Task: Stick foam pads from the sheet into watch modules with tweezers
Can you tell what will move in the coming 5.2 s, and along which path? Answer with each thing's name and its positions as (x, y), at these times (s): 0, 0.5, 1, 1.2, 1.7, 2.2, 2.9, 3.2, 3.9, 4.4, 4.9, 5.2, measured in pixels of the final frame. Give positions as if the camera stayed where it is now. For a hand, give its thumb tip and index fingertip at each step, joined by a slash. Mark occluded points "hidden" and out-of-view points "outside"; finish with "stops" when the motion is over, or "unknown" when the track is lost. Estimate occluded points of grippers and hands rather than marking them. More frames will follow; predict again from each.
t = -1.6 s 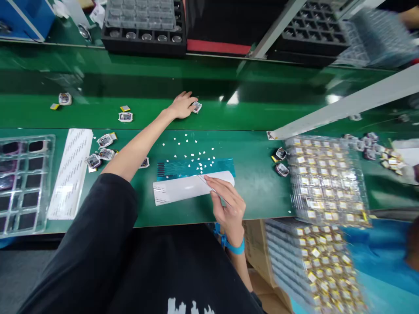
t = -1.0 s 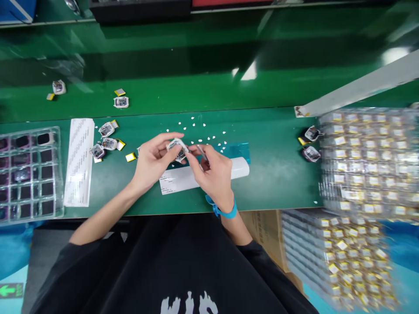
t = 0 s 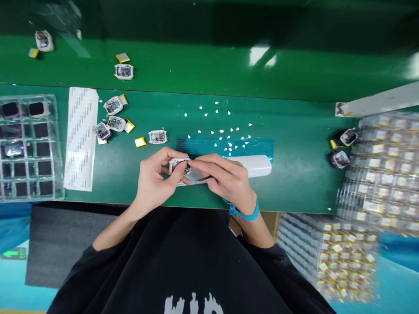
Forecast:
white watch module with yellow battery: (179, 167) (184, 169) (184, 173) (187, 177) (188, 177) (187, 167) (187, 168) (186, 168) (175, 202) (177, 192) (176, 190) (185, 181)
metal tweezers: (204, 179) (219, 173) (204, 190) (213, 192) (211, 185) (210, 182) (208, 179) (200, 178) (224, 176) (216, 179) (222, 175) (222, 177)
left hand: (189, 164)/(187, 161) (196, 166)/(199, 166) (198, 170)/(199, 172) (206, 171)/(202, 175) (203, 170)/(199, 178) (195, 169)/(198, 163) (196, 170)/(186, 161) (198, 168)/(188, 163) (179, 199)/(181, 194) (175, 191)/(184, 189) (178, 188)/(184, 187) (191, 187)/(195, 172)
right hand: (209, 165)/(188, 165) (201, 160)/(197, 160) (202, 168)/(190, 157) (200, 174)/(195, 162) (198, 168)/(188, 165) (226, 147)/(205, 129) (213, 164)/(195, 156) (209, 167)/(187, 156) (204, 170)/(192, 185) (208, 172)/(200, 177) (220, 170)/(209, 173) (217, 171)/(203, 176)

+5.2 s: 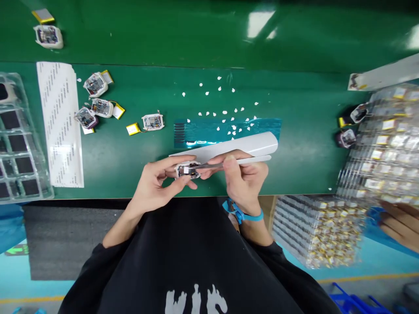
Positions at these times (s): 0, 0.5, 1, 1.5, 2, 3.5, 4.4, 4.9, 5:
white watch module with yellow battery: (187, 170) (190, 171) (190, 171) (185, 163) (187, 150) (176, 131) (145, 54) (131, 39) (131, 39)
metal tweezers: (231, 163) (234, 166) (232, 167) (254, 163) (226, 145) (213, 181) (227, 170) (230, 148) (227, 151)
left hand: (195, 176)/(198, 160) (199, 181)/(201, 159) (200, 182)/(201, 160) (187, 166)/(194, 158) (184, 155)/(192, 153) (180, 140)/(173, 140) (152, 67)/(141, 56) (161, 130)/(159, 123) (157, 126)/(164, 125)
right hand: (226, 156)/(208, 164) (223, 159)/(209, 166) (223, 160)/(207, 166) (241, 155)/(222, 156) (211, 146)/(201, 142) (199, 166)/(189, 166) (213, 157)/(211, 149) (213, 143)/(195, 133) (196, 141)/(177, 126)

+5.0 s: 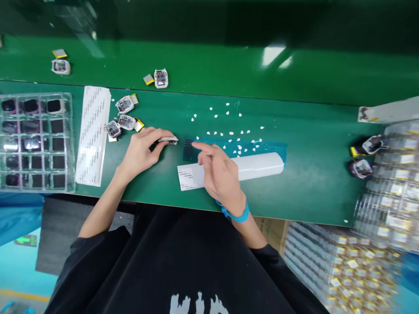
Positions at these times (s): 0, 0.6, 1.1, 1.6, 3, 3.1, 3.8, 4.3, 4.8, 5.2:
white watch module with yellow battery: (168, 140) (186, 163) (186, 171) (191, 168) (186, 184) (183, 186) (184, 187) (185, 186) (186, 185) (197, 180)
metal tweezers: (229, 169) (213, 183) (219, 175) hidden (231, 166) (238, 171) (227, 176) (224, 178) (231, 173) (238, 175)
left hand: (170, 141)/(176, 140) (194, 161)/(195, 154) (197, 169)/(199, 168) (201, 170)/(201, 164) (191, 181)/(194, 179) (185, 182)/(190, 182) (184, 185)/(191, 186) (185, 185)/(193, 184) (187, 184)/(193, 185) (205, 191)/(210, 171)
right hand: (202, 157)/(187, 144) (199, 167)/(192, 164) (202, 163)/(196, 164) (229, 151)/(207, 139) (220, 160)/(205, 177) (240, 157)/(215, 170) (218, 172)/(213, 176) (213, 174)/(206, 181) (227, 169)/(217, 173) (229, 169)/(213, 173)

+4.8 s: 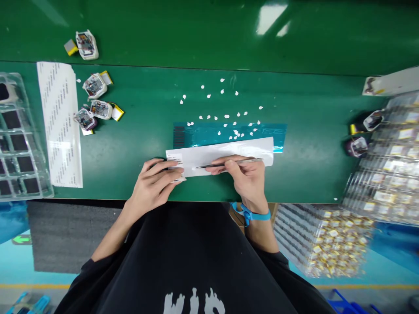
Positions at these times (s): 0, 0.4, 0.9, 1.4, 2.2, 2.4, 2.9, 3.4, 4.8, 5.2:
white watch module with yellow battery: (177, 179) (188, 179) (189, 180) (188, 178) (174, 146) (172, 144) (176, 146) (144, 131) (168, 142) (170, 143)
metal tweezers: (227, 163) (236, 167) (237, 167) (235, 165) (212, 134) (210, 134) (207, 136) (219, 154) (206, 189) (203, 192)
left hand: (179, 178)/(186, 178) (198, 186)/(203, 163) (200, 187)/(205, 166) (198, 187)/(204, 168) (172, 148)/(180, 147) (170, 148)/(179, 146) (171, 146)/(181, 146) (144, 128)/(148, 132) (179, 140)/(162, 146) (180, 140)/(164, 148)
right hand: (222, 159)/(211, 164) (224, 160)/(206, 165) (222, 161)/(207, 168) (222, 158)/(208, 165) (199, 134)/(191, 127) (197, 134)/(189, 129) (196, 136)/(183, 129) (207, 156)/(207, 143) (190, 180)/(181, 174) (188, 183)/(183, 173)

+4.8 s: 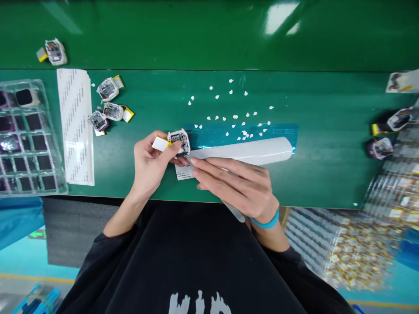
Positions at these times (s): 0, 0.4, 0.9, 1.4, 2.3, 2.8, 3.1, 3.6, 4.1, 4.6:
white watch module with yellow battery: (179, 142) (181, 143) (181, 143) (180, 141) (143, 13) stops
white watch module with yellow battery: (108, 89) (108, 89) (108, 89) (108, 89) (108, 89) (98, 85) (129, 115) (184, 158) (179, 161) (185, 166)
metal tweezers: (215, 189) (212, 192) (213, 192) (221, 193) (249, 180) (243, 183) (266, 180) (221, 173) (212, 176) (220, 167)
left hand: (189, 140)/(171, 147) (189, 140)/(173, 148) (193, 141)/(176, 146) (191, 142)/(180, 131) (112, 97)/(101, 92) (104, 77)/(95, 78) (155, 117)/(147, 126) (191, 154)/(195, 161) (188, 155)/(189, 161) (193, 163)/(195, 163)
right hand: (198, 180)/(190, 174) (197, 183)/(192, 173) (198, 183)/(192, 175) (200, 180)/(190, 174) (233, 168)/(237, 160) (227, 171)/(223, 161) (243, 165)/(216, 143) (203, 154)/(196, 156) (212, 158)/(189, 159) (206, 152)/(194, 157)

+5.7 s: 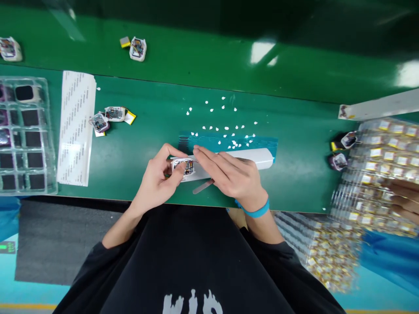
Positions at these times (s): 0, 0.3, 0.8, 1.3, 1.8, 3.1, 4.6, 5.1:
white watch module with yellow battery: (183, 167) (185, 167) (185, 174) (183, 182) (173, 172) (189, 177) (183, 159) (196, 164)
metal tweezers: (205, 186) (200, 188) (214, 176) (215, 180) (216, 162) (231, 169) (213, 141) (226, 147)
left hand: (188, 164)/(183, 161) (193, 167)/(186, 162) (186, 169)/(185, 173) (186, 178)/(184, 176) (173, 171)/(174, 169) (203, 188)/(203, 166) (177, 157)/(184, 158) (183, 159)/(194, 164)
right hand: (210, 166)/(192, 153) (205, 166)/(182, 153) (190, 167)/(181, 162) (198, 174)/(188, 180) (205, 157)/(198, 159) (218, 163)/(200, 171) (202, 141)/(193, 138) (214, 145)/(211, 133)

